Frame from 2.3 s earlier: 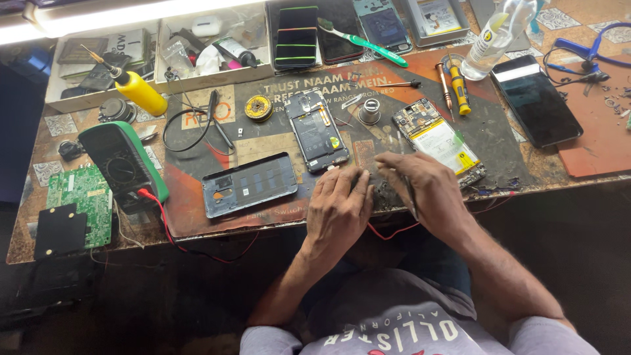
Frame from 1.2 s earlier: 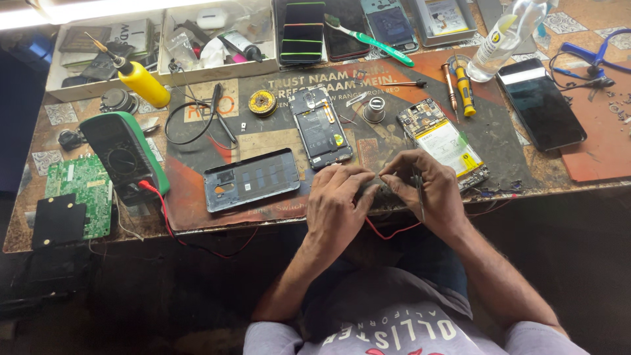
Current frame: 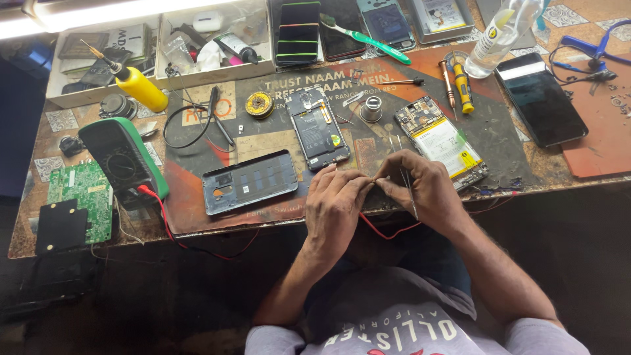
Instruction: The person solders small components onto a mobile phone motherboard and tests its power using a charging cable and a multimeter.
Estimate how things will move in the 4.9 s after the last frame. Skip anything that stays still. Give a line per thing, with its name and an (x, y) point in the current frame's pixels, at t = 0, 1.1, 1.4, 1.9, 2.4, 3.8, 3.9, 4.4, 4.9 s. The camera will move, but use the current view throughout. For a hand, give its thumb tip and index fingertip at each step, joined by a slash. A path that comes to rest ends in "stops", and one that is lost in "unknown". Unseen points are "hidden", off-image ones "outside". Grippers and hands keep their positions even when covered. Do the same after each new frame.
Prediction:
metal tweezers: (408, 185) (408, 180) (408, 180) (410, 196) (403, 196) (407, 195) (412, 192) (444, 194) (425, 204)
right hand: (380, 183)/(384, 172) (377, 180)/(381, 171) (377, 180)/(381, 171) (384, 186)/(382, 172) (380, 188)/(382, 175) (386, 180)/(388, 164) (394, 177)/(396, 153) (405, 186)/(405, 170) (396, 189)/(389, 173)

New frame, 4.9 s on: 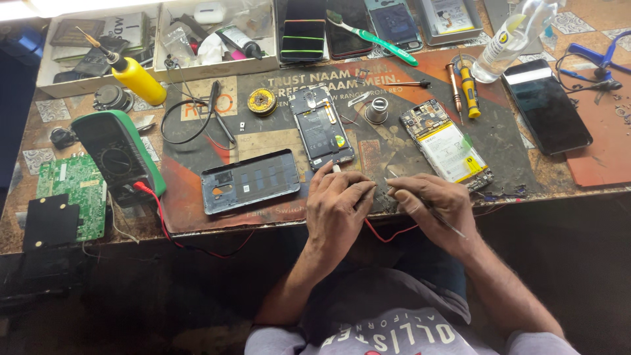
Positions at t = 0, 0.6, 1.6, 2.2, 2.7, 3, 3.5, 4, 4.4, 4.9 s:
metal tweezers: (430, 208) (450, 198) (417, 161) (460, 170) (424, 176) (421, 176) (419, 179) (421, 180) (433, 173) (431, 194)
right hand: (400, 192)/(394, 175) (419, 190)/(404, 175) (395, 185)/(399, 175) (411, 181)/(410, 168) (392, 191)/(389, 179) (392, 191)/(389, 180) (390, 192)/(388, 180) (390, 192)/(388, 180) (397, 184)/(395, 174) (395, 193)/(394, 181)

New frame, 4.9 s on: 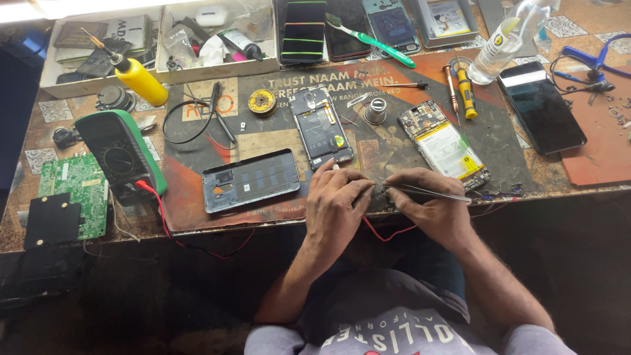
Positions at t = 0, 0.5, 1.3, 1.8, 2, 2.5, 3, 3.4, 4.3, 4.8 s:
metal tweezers: (428, 192) (427, 189) (426, 189) (425, 190) (425, 189) (425, 185) (383, 192) (422, 187) (385, 146) (385, 146)
right hand: (393, 192)/(392, 180) (393, 192)/(392, 180) (393, 192)/(392, 180) (392, 192)/(391, 180) (393, 191)/(392, 179) (399, 180)/(397, 163) (390, 191)/(387, 167) (416, 175)/(419, 158) (385, 194)/(383, 173) (381, 194)/(380, 181)

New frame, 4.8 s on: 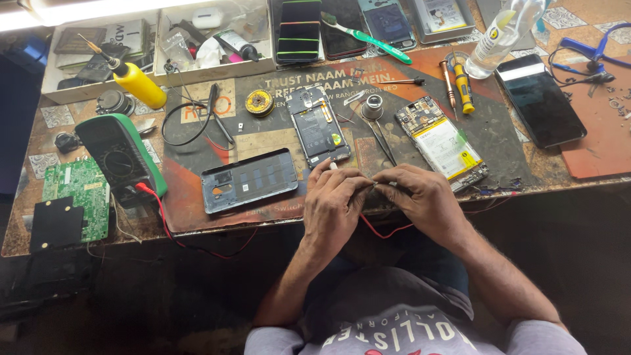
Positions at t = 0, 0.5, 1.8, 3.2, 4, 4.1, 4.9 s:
right hand: (379, 191)/(377, 178) (379, 191)/(377, 179) (379, 192)/(378, 181) (383, 194)/(382, 184) (385, 194)/(382, 185) (384, 194)/(381, 185) (393, 185)/(389, 168)

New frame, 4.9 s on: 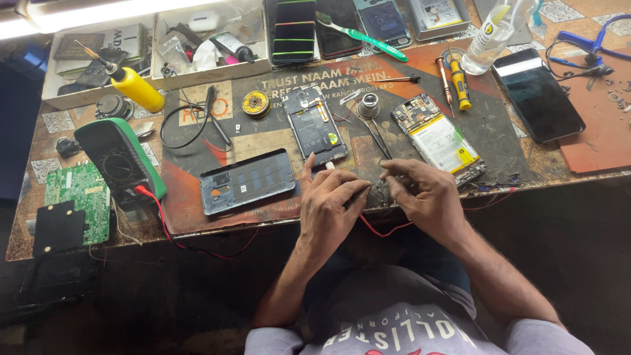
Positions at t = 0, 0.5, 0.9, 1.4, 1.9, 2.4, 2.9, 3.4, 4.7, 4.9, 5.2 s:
tiny phone component: (372, 184) (373, 184) (373, 184) (372, 180) (361, 167) (361, 164) (363, 164) (364, 163) hidden hidden hidden
left hand: (368, 191)/(367, 184) (367, 191)/(368, 183) (368, 192)/(368, 183) (366, 188)/(365, 180) (354, 181)/(352, 170) (361, 182)/(356, 163) (363, 182)/(358, 163) (364, 185)/(359, 164) (363, 186)/(359, 166) (370, 184)/(365, 166) (371, 182)/(366, 164)
right hand: (389, 182)/(385, 165) (387, 189)/(386, 155) (383, 193)/(385, 148) (380, 188)/(386, 146) (369, 168)/(367, 128) (370, 169)/(366, 129) (371, 169)/(367, 132) (373, 170)/(368, 136) (505, 172)/(506, 141) (535, 190)/(520, 156) (559, 204)/(535, 169)

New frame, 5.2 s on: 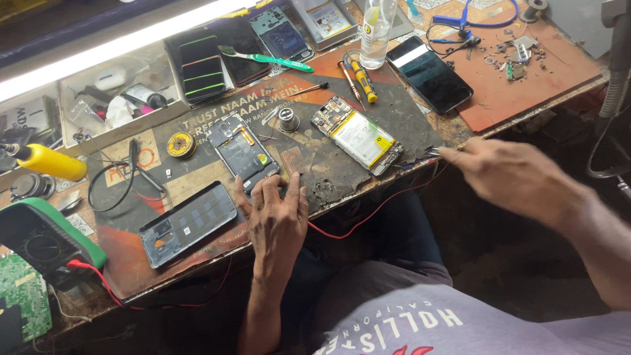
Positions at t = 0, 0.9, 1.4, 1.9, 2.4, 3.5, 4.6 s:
metal tweezers: hidden (484, 156) (383, 155) (343, 155) (338, 160) stops
right hand: (466, 163)/(439, 139) (475, 144)/(455, 149) (368, 163)/(357, 158) (315, 167)/(311, 159) (310, 172)/(308, 163) stops

